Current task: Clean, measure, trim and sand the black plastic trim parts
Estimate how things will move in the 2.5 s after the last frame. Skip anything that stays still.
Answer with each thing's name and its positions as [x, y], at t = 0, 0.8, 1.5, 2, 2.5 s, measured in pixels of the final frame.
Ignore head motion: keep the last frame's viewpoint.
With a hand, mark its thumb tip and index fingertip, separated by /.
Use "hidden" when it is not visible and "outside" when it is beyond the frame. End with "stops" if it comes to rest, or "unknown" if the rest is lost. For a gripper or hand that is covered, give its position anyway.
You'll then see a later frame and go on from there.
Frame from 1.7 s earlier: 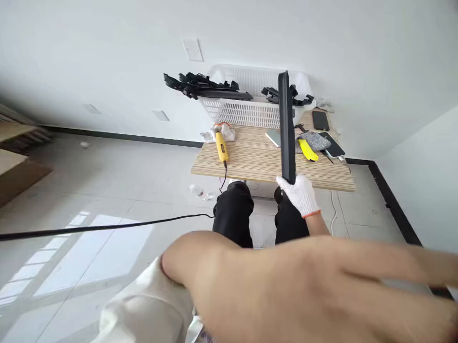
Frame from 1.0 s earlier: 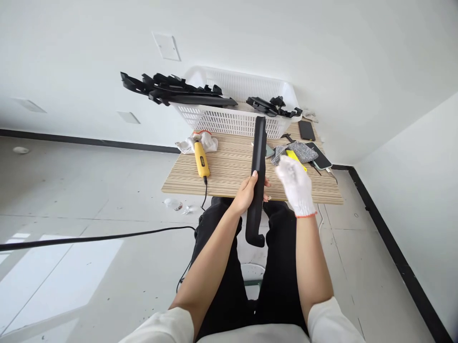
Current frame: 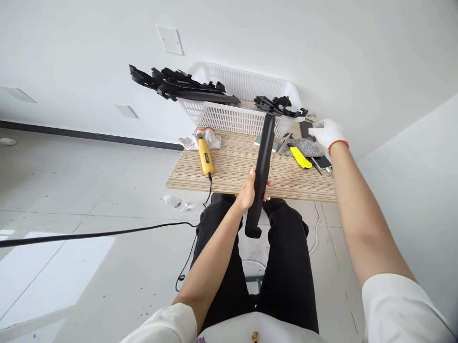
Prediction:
long black plastic trim part: [261, 175] [256, 174] [254, 169] [253, 167] [249, 165]
gray cleaning cloth: [305, 148] [315, 129] [278, 186] [279, 180] [317, 174]
left hand: [253, 168]/[270, 181] [250, 163]/[265, 179] [250, 163]/[262, 178] stops
right hand: [309, 132]/[314, 129] [309, 137]/[308, 136] [291, 175]/[298, 157] [271, 203]/[273, 191] [298, 206]/[294, 194]

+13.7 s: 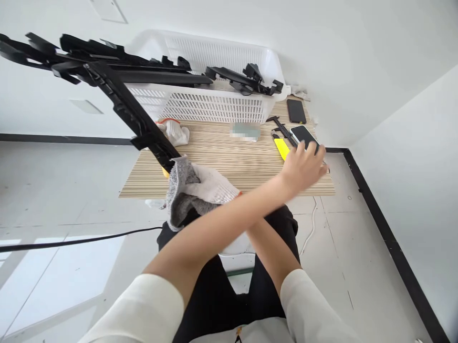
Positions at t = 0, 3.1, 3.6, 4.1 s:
long black plastic trim part: [147, 131] [216, 170] [237, 163] [243, 176]
gray cleaning cloth: [182, 191] [219, 196] [226, 188] [239, 181]
left hand: [327, 168]/[325, 156] [223, 207]/[229, 210] [242, 220]/[238, 202] [243, 223]/[241, 205]
right hand: [177, 186]/[182, 178] [210, 192]/[206, 186] [236, 172]/[223, 181] [242, 161]/[244, 162]

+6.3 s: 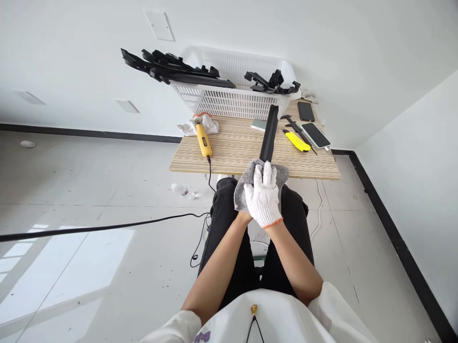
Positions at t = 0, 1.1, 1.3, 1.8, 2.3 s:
gray cleaning cloth: [258, 181] [266, 172] [267, 170] stops
left hand: [261, 192]/[258, 181] [265, 201]/[266, 194] [264, 204]/[265, 196] [267, 196]/[267, 187] [268, 197]/[267, 199]
right hand: [249, 185]/[259, 166] [249, 165]/[258, 151] [246, 173]/[254, 155] [250, 163]/[254, 146] [255, 159]/[260, 144]

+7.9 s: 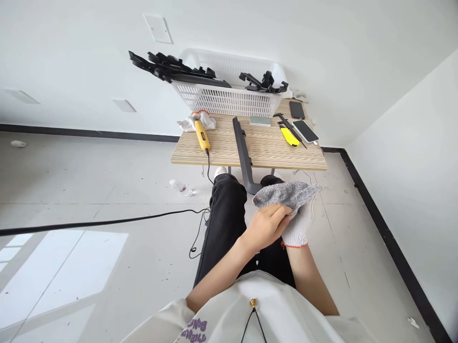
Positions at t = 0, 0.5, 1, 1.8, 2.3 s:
gray cleaning cloth: [286, 195] [255, 195] [256, 179] [261, 183] [273, 169]
left hand: [287, 214]/[292, 214] [242, 187]/[246, 185] [251, 192]/[245, 188] [255, 184]/[253, 187] [265, 164]/[263, 175]

